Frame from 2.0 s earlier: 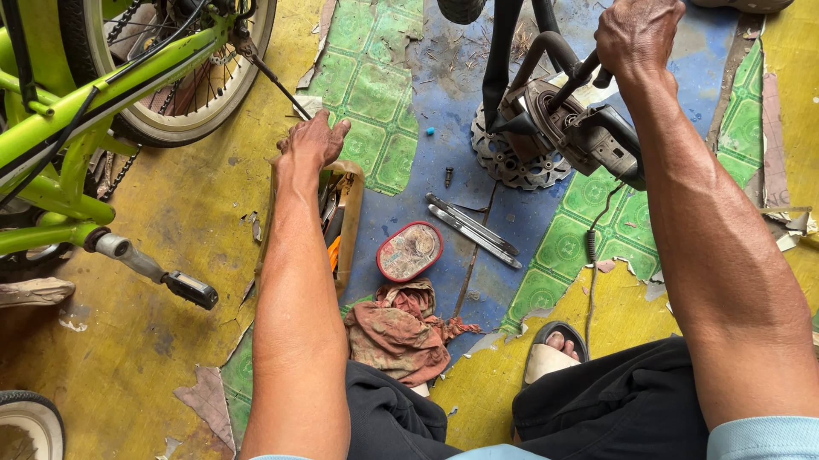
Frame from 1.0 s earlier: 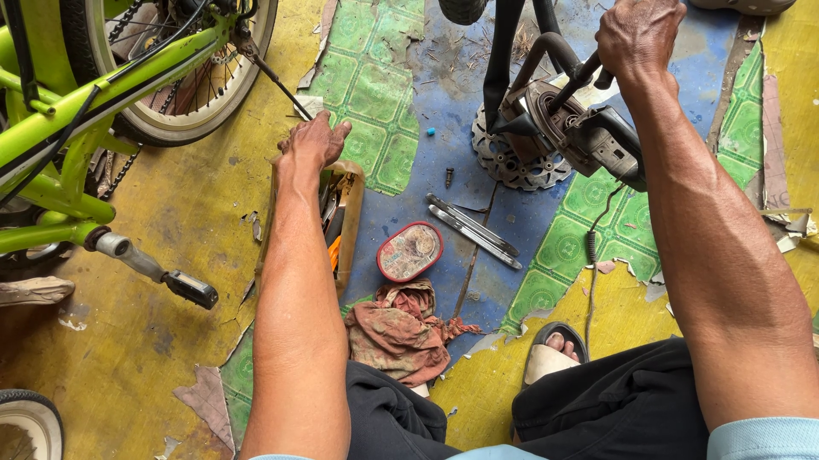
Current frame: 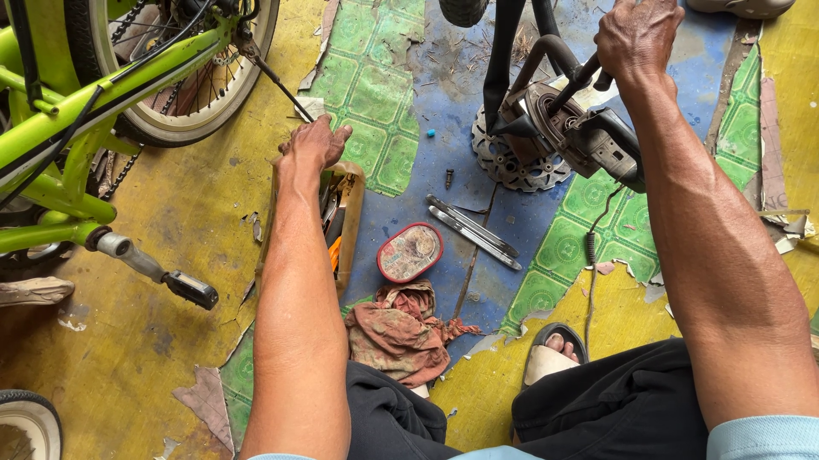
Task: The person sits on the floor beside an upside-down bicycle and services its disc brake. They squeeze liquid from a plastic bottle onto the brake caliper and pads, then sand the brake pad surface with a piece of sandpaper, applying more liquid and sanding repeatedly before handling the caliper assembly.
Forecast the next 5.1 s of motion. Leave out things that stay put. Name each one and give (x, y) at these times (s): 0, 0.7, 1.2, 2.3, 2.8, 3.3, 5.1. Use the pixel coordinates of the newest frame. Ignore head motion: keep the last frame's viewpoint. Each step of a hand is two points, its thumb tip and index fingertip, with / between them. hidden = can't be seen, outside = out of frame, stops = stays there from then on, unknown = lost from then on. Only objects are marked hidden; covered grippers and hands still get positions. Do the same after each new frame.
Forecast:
white plastic squeeze bottle with red cap: hidden hidden hidden hidden (706, 219) (706, 219) (654, 105)
left hand: (348, 130)/(327, 120) (345, 133)/(325, 126) (345, 137)/(324, 128) (347, 140)/(327, 130) (359, 142)/(338, 127) (406, 40)/(383, 24) unknown
right hand: (598, 19)/(624, 20) (596, 19)/(622, 20) (595, 21)/(621, 20) (594, 21)/(621, 19) (649, 12)/outside (778, 235)/outside (665, 134)/(664, 95)

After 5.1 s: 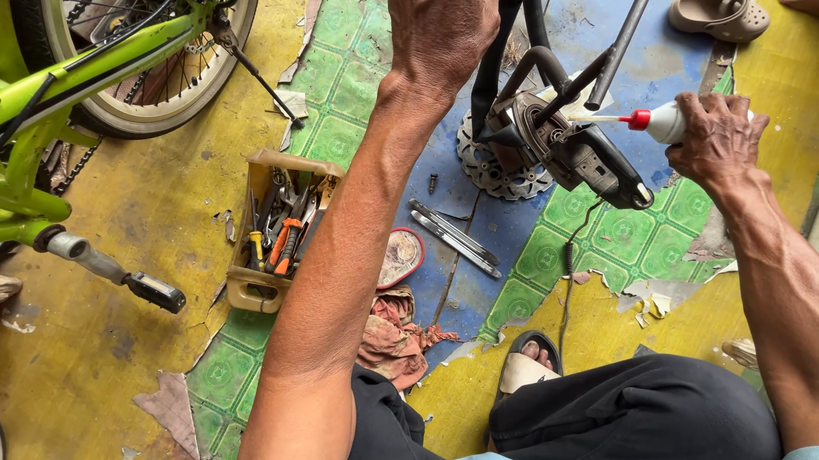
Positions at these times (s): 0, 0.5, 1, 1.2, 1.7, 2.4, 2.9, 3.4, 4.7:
white plastic squeeze bottle with red cap: (672, 123) (666, 126) (737, 101) (721, 103) (696, 142) (685, 154) (679, 156) (673, 155) (668, 151)
right hand: (679, 154)/(683, 113) (669, 163)/(675, 109) (692, 130)/(753, 85) (678, 129)/(745, 85) (674, 171)/(712, 126) (668, 186)/(694, 137) (665, 188)/(686, 140) (666, 187)/(682, 140) (670, 184)/(684, 129)

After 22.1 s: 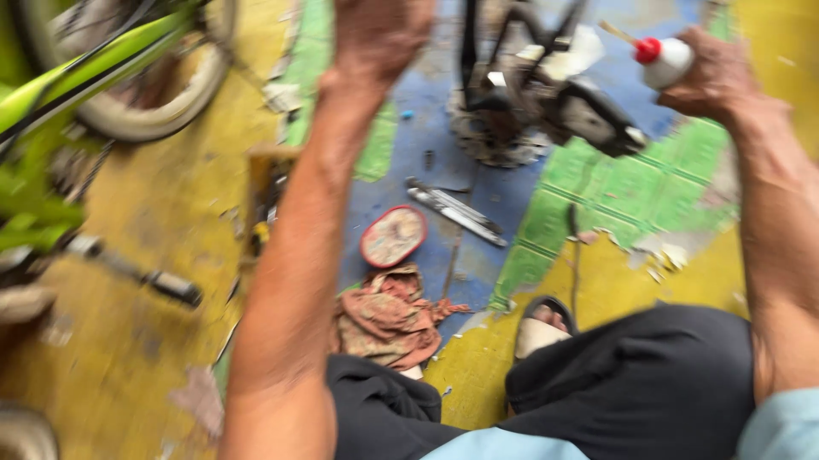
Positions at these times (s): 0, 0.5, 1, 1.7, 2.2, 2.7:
white plastic squeeze bottle with red cap: (669, 64) (731, 277) outside (810, 304) hidden hidden
right hand: (645, 100)/(669, 48) (681, 278)/(731, 268) (813, 298)/outside (727, 152)/(741, 147) outside outside

